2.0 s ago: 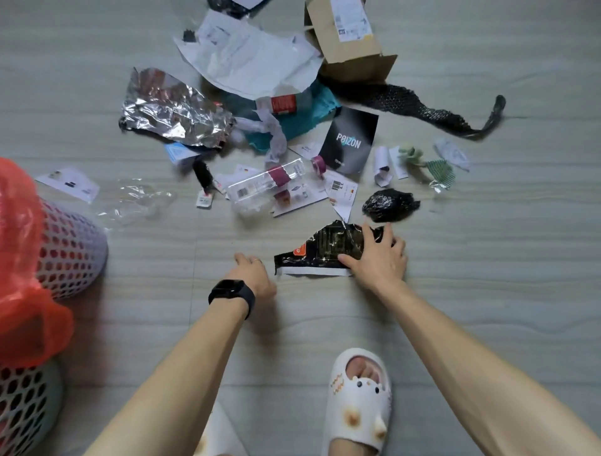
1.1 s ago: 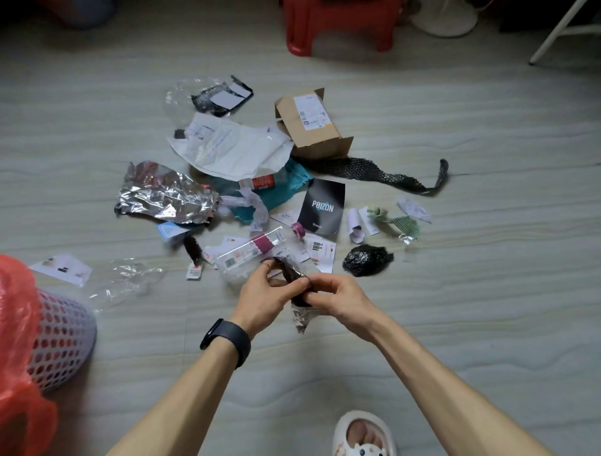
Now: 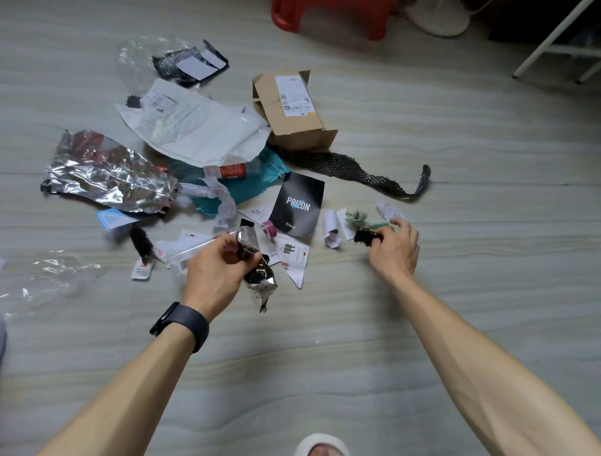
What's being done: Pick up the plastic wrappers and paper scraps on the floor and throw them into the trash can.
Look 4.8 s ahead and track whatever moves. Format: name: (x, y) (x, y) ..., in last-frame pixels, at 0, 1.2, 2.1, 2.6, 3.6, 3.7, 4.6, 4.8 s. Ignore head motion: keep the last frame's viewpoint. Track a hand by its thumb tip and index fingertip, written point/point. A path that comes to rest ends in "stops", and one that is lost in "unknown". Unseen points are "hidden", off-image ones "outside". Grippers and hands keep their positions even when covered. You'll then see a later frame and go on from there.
black foil wrapper with white edge: (257, 271) (301, 253) (313, 259) (289, 285) hidden hidden outside outside
crumpled black plastic bag: (368, 236) (388, 254) (378, 243) (386, 296) outside hidden hidden hidden
green striped wrapper: (362, 221) (393, 244) (391, 305) (390, 342) outside outside hidden hidden
small crumpled white wrapper: (389, 212) (389, 212) (382, 229) (400, 292) hidden hidden hidden hidden
left hand: (260, 255)/(248, 256) (307, 239)/(297, 230) (324, 246)/(310, 235) (301, 272)/(288, 261) unknown
right hand: (379, 240)/(377, 235) (395, 257)/(391, 256) (393, 251)/(389, 233) (387, 299)/(400, 288) outside outside outside outside

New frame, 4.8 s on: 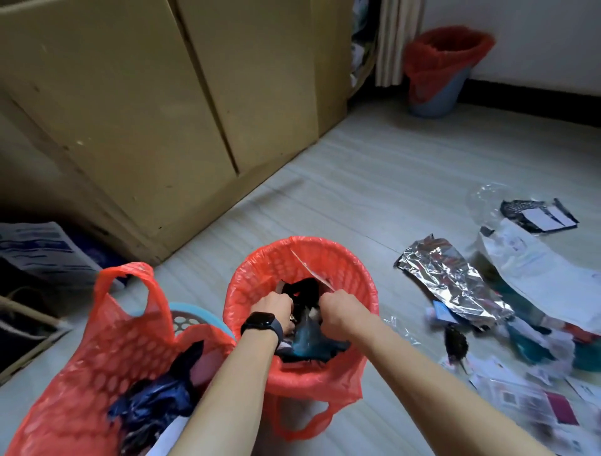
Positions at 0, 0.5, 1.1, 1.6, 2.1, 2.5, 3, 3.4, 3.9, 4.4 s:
black foil wrapper with white edge: (300, 296) (291, 293) (280, 289) stops
clear plastic wrapper: (401, 330) (401, 330) (398, 330) (395, 330) (420, 375) (435, 410) (443, 405) (463, 449) (448, 381) (429, 376)
torn white printed paper scrap: (344, 286) (344, 286) (344, 286) (344, 286) (344, 286) (338, 277) (400, 323) (401, 341) (408, 343) (399, 355)
small black wrapper: (455, 343) (455, 343) (455, 343) (455, 343) (455, 343) (455, 343) (455, 343) (455, 343) (455, 343) (440, 352)
small white sachet: (449, 364) (449, 364) (449, 364) (449, 364) (449, 364) (449, 364) (449, 364) (449, 364) (460, 371) hidden
left hand: (290, 319)/(288, 310) (307, 326)/(319, 321) (501, 408)/(497, 391) (403, 348)/(385, 314) (416, 360)/(418, 355) (376, 305)/(362, 287) (387, 343)/(391, 318) (390, 353)/(394, 342) (402, 350)/(396, 346) (385, 360)/(381, 354)
right hand: (330, 313)/(331, 311) (417, 367)/(398, 347) outside (458, 384)/(455, 358) (423, 383)/(415, 340) (455, 388)/(444, 375) (458, 388)/(445, 377) (476, 427)/(462, 416) (475, 374)/(468, 369) (444, 351)/(451, 352)

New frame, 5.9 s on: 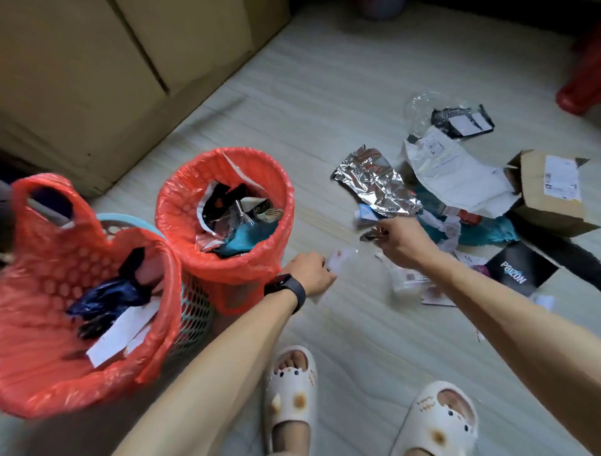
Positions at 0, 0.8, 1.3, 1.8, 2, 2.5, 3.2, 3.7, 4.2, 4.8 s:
clear plastic wrapper: (394, 263) (243, 212) (217, 220) stops
torn white printed paper scrap: (338, 262) (61, 280) (125, 331) (107, 343) stops
small black wrapper: (372, 234) (231, 176) hidden hidden hidden hidden hidden hidden hidden hidden
clear bottle with purple cap: (413, 280) (413, 280) (413, 280) (413, 280) (413, 280) (436, 274) (421, 337) (407, 351) stops
white paper scraps with orange print: (404, 254) (404, 254) (404, 254) (404, 254) (404, 254) (404, 254) (404, 254) (411, 271) (406, 276) (408, 287)
torn white paper with yellow mark: (438, 297) (438, 297) (438, 297) (438, 297) (438, 297) (438, 297) (438, 297) (432, 314) (430, 317) (483, 308)
left hand: (332, 269)/(317, 279) (53, 300)/(60, 272) (109, 334)/(119, 317) (258, 259)/(266, 242) (353, 269)/(359, 255) (365, 296)/(366, 280) (371, 276)/(372, 258) (398, 281)/(407, 266) (393, 283)/(395, 267) (396, 284)/(404, 267)
right hand: (376, 238)/(374, 237) (232, 183)/(239, 181) (238, 253)/(237, 235) (357, 242)/(358, 231) (439, 304)/(437, 292) (454, 300)/(464, 273) (442, 361)/(440, 332) (433, 325)/(450, 309) (437, 327)/(437, 328) (483, 321)/(498, 315)

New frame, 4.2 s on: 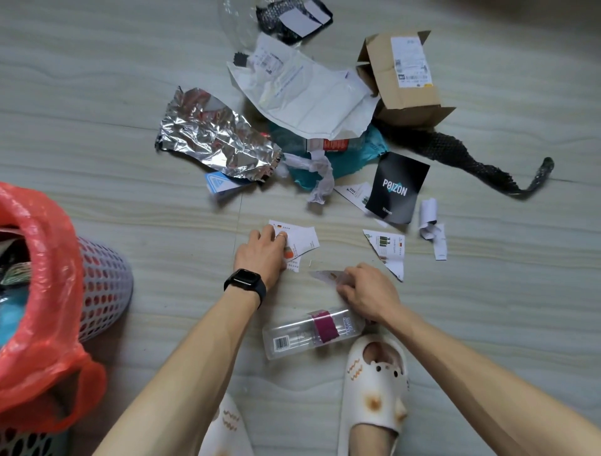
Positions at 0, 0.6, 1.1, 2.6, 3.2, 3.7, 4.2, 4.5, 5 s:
white paper scraps with orange print: (295, 242) (301, 253) (292, 260) outside outside outside hidden hidden hidden
torn white paper with yellow mark: (332, 277) (379, 240) (393, 253) outside outside outside hidden hidden hidden
triangular paper scrap with dark print: (388, 250) (390, 240) (385, 247) outside hidden hidden hidden hidden hidden
small white tag with red mark: hidden hidden (258, 251) (248, 271) (248, 271) (248, 271) (256, 260) (261, 267) (243, 238)
left hand: (282, 257)/(279, 236) (287, 256)/(289, 232) (281, 261)/(291, 246) outside outside (171, 299)/(180, 274) (254, 276)/(249, 248) (259, 265)/(254, 257) (241, 232)/(235, 234)
right hand: (342, 284)/(343, 284) (382, 254)/(394, 240) (390, 267)/(396, 263) outside outside (264, 240)/(262, 213) (297, 280)/(287, 244) (298, 286)/(283, 243) (316, 204)/(313, 173)

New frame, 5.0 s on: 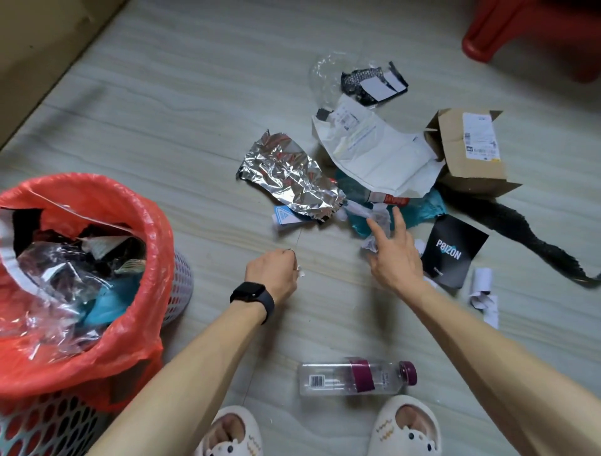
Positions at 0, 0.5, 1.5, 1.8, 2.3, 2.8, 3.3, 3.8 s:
small white tag with red mark: (299, 271) (283, 299) outside hidden hidden hidden hidden hidden
crumpled white tissue: (376, 222) (351, 282) (33, 289) (60, 258) (117, 288) stops
left hand: (298, 265)/(292, 265) (285, 292)/(273, 293) outside outside (85, 319)/(105, 296) (77, 288)/(93, 259) (272, 274)/(274, 255) (269, 277)/(268, 254)
right hand: (370, 252)/(372, 222) (367, 301)/(366, 276) (42, 331)/(92, 341) (47, 281)/(93, 260) (106, 316)/(140, 301) (169, 306)/(168, 269) (340, 277)/(347, 255) (326, 207)/(317, 196)

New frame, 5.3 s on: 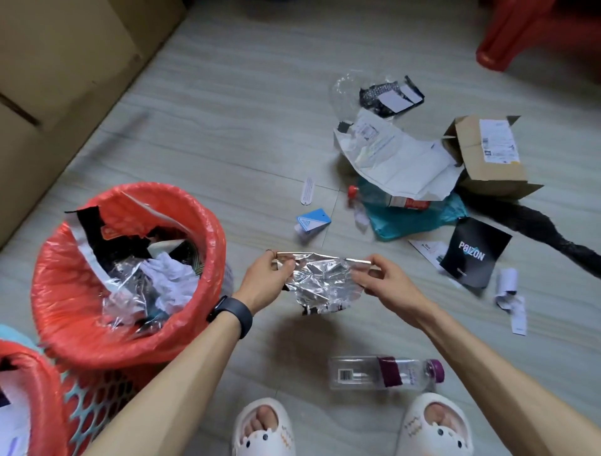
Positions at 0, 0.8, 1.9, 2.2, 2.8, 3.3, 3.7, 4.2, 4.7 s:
silver foil bag: (322, 281) (341, 283) (326, 254) (331, 264) (269, 223) (80, 296) (129, 267) (164, 280) (123, 330)
small blue and white packet: (312, 222) (312, 222) (320, 228) (314, 234) (245, 166) (66, 242) hidden hidden hidden
tiny white plastic scrap: (362, 219) (362, 219) (357, 227) (364, 240) (321, 209) (147, 248) hidden hidden hidden
left hand: (294, 261)/(292, 264) (303, 275)/(321, 268) (306, 232)/(302, 226) (305, 246)/(304, 239) (225, 185)/(227, 181) (42, 262)/(42, 259) (131, 292)/(142, 285) (163, 304)/(177, 292) (134, 259)/(159, 242)
right hand: (348, 277)/(355, 275) (378, 281)/(357, 279) (360, 249)/(363, 243) (359, 247)/(353, 245) (335, 211)/(331, 210) (175, 238)/(167, 237) (195, 261)/(189, 246) (205, 254)/(194, 207) (220, 258)/(218, 229)

